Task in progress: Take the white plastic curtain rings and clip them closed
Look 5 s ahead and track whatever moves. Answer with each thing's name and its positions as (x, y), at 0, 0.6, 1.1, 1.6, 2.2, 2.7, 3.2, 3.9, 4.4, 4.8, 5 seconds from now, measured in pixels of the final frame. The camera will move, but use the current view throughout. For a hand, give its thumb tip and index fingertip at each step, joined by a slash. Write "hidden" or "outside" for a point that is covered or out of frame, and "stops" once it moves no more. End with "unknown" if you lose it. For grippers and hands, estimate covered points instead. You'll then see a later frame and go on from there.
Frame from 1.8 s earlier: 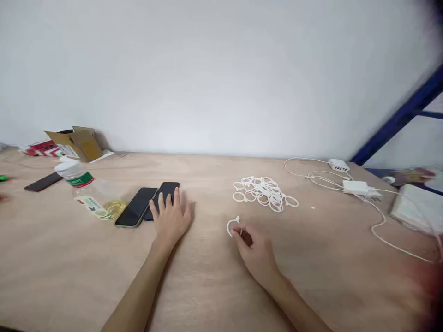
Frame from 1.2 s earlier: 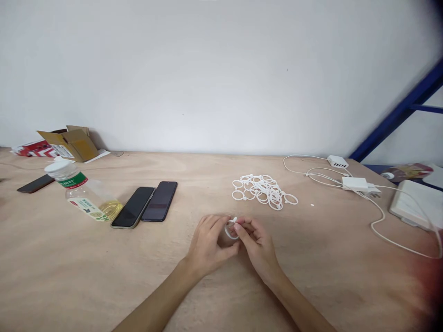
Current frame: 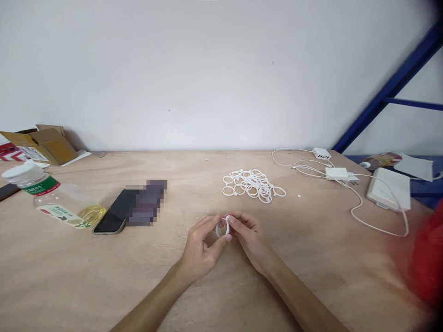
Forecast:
white plastic curtain ring: (222, 227) (209, 218) (207, 213) hidden hidden hidden hidden (206, 204) stops
white plastic curtain ring: (228, 191) (228, 191) (229, 198) (222, 227) (223, 230) (201, 220) (201, 220) hidden hidden hidden hidden
white plastic curtain ring: hidden hidden hidden (227, 195) (227, 195) (224, 199) (229, 227) (228, 225) (215, 229) (210, 243) (208, 240)
left hand: (229, 234)/(231, 221) (214, 221)/(214, 211) (210, 218)/(209, 207) (229, 226)/(227, 228) (219, 218)/(218, 238) (199, 219)/(206, 216) (208, 222)/(203, 233) (218, 226)/(220, 226) (221, 223)/(224, 228) (219, 225)/(220, 241) (213, 225)/(214, 241)
right hand: (231, 216)/(226, 218) (234, 212)/(231, 205) (228, 203)/(227, 200) (227, 221)/(224, 228) (231, 218)/(232, 233) (224, 204)/(222, 206) (236, 220)/(230, 211) (231, 219)/(230, 216) (218, 228)/(221, 226) (217, 231)/(222, 241) (220, 228)/(227, 241)

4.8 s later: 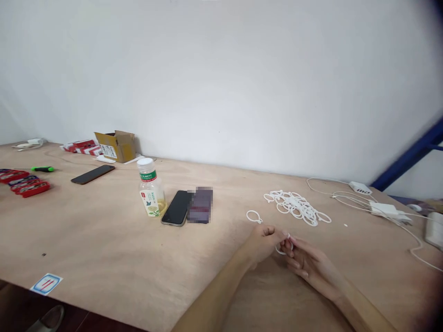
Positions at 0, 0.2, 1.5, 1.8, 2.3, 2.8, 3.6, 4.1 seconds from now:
white plastic curtain ring: (284, 245) (285, 241) (288, 223) (294, 221) (294, 223) (314, 240) (282, 237) (289, 235)
white plastic curtain ring: hidden hidden (279, 195) (279, 195) (279, 195) (279, 195) (279, 195) (274, 217)
left hand: (291, 230)/(290, 248) (292, 228)/(287, 245) (278, 211)/(274, 217) (223, 194)/(213, 185) (284, 214)/(280, 219) (304, 235)/(295, 246) (283, 241)/(288, 243) (279, 220)/(273, 210)
right hand: (288, 237)/(289, 248) (290, 235)/(294, 249) (291, 234)/(286, 235) (296, 231)/(291, 230) (293, 229)/(296, 229) (308, 231)/(308, 247) (284, 210)/(275, 201) (282, 214)/(277, 217)

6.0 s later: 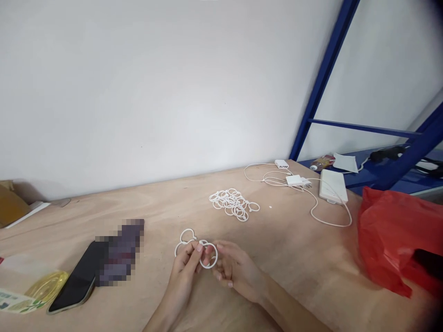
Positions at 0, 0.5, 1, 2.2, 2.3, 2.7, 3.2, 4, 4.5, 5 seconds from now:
white plastic curtain ring: (208, 255) (210, 268) (211, 252) hidden hidden hidden hidden hidden hidden hidden
white plastic curtain ring: hidden hidden hidden (218, 229) (211, 239) (209, 251) (217, 250) (214, 254) (212, 243) (201, 247)
left hand: (203, 242)/(206, 260) (210, 256)/(214, 272) (210, 254)/(208, 264) (206, 250)/(210, 242) (204, 248)/(211, 245) (209, 250)/(210, 259) (217, 246)/(222, 254) (210, 249)/(210, 260) (212, 244)/(216, 255) (208, 245)/(213, 245)
right hand: (216, 243)/(209, 255) (212, 253)/(218, 273) (215, 238)/(215, 251) (219, 233)/(216, 234) (212, 243)/(209, 244) (211, 238)/(214, 248) (215, 230)/(216, 250) (215, 242)/(221, 255) (219, 227)/(217, 238) (219, 231)/(216, 234)

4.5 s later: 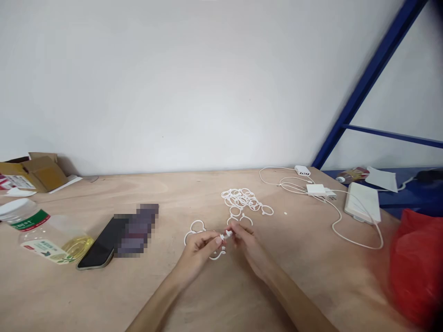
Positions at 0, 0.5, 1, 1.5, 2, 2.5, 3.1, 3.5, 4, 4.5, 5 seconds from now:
white plastic curtain ring: (224, 237) (212, 240) hidden hidden hidden hidden hidden hidden hidden hidden hidden
white plastic curtain ring: (233, 222) (228, 222) (220, 244) (221, 244) (206, 241) hidden hidden hidden hidden hidden hidden
white plastic curtain ring: (246, 222) (246, 222) (246, 222) (246, 222) (246, 223) (218, 236) (221, 248) (211, 241) hidden hidden hidden
white plastic curtain ring: (235, 211) (235, 211) (235, 211) (235, 211) (235, 211) (235, 211) (235, 211) (235, 211) (232, 221) (216, 235) (218, 248)
left hand: (224, 238)/(227, 250) (219, 239)/(223, 240) (219, 233)/(219, 248) (215, 235)/(212, 246) (212, 240)/(214, 236) (214, 227)/(218, 242) (212, 237)/(211, 253) (215, 246)/(214, 252) (211, 234)/(212, 240) (212, 228)/(216, 242) (219, 235)/(215, 253)
right hand: (232, 223)/(228, 234) (231, 228)/(227, 230) (222, 231)/(223, 250) (230, 232)/(233, 245) (243, 226)/(241, 226) (225, 235)/(222, 238) (233, 236)/(234, 249) (231, 226)/(228, 211) (233, 225)/(229, 225) (224, 231)/(217, 241) (223, 237)/(226, 251)

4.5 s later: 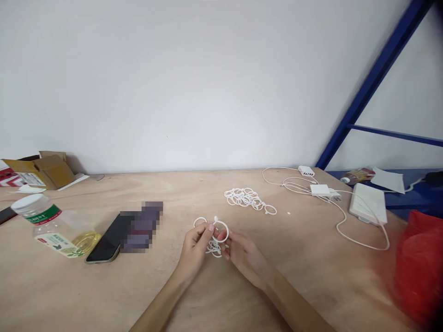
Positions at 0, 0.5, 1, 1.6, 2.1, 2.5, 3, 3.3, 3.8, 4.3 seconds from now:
white plastic curtain ring: (220, 231) (222, 243) (226, 236) (225, 270) stops
white plastic curtain ring: hidden hidden hidden hidden (222, 223) (221, 247) (228, 252) (223, 240) (220, 234) (230, 234)
left hand: (216, 225)/(220, 238) (222, 232)/(219, 249) (222, 234)/(222, 247) (219, 244)/(222, 243) (213, 220)/(220, 230) (226, 236)/(219, 254) (227, 242)/(224, 258) (219, 232)/(219, 248) (219, 240)/(221, 237) (219, 240)/(224, 237)
right hand: (228, 228)/(221, 238) (226, 234)/(229, 248) (231, 222)/(226, 232) (246, 202)/(245, 202) (229, 224)/(229, 232) (225, 230)/(223, 240) (228, 241)/(236, 253) (230, 228)/(231, 241) (239, 222)/(238, 208) (245, 220)/(245, 212)

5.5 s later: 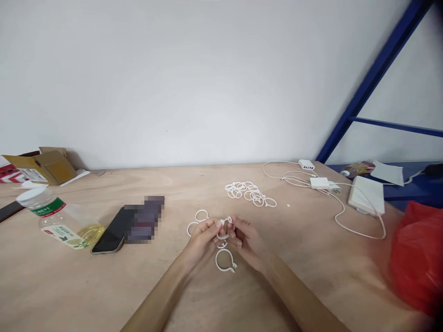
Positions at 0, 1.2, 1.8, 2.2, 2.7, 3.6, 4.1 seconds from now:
white plastic curtain ring: (271, 202) (223, 225) (228, 234) (228, 232) (218, 223) hidden hidden
white plastic curtain ring: hidden hidden hidden hidden hidden (255, 204) (237, 207)
left hand: (223, 221)/(222, 235) (220, 223)/(223, 214) (229, 227)/(226, 239) (217, 224)/(216, 237) (221, 224)/(225, 229) (216, 230)/(221, 224) (221, 228)/(227, 228)
right hand: (230, 214)/(229, 229) (228, 221)/(230, 230) (232, 224)/(234, 236) (240, 218)/(241, 230) (248, 208)/(246, 206) (257, 209)/(253, 208) (244, 205)/(240, 213)

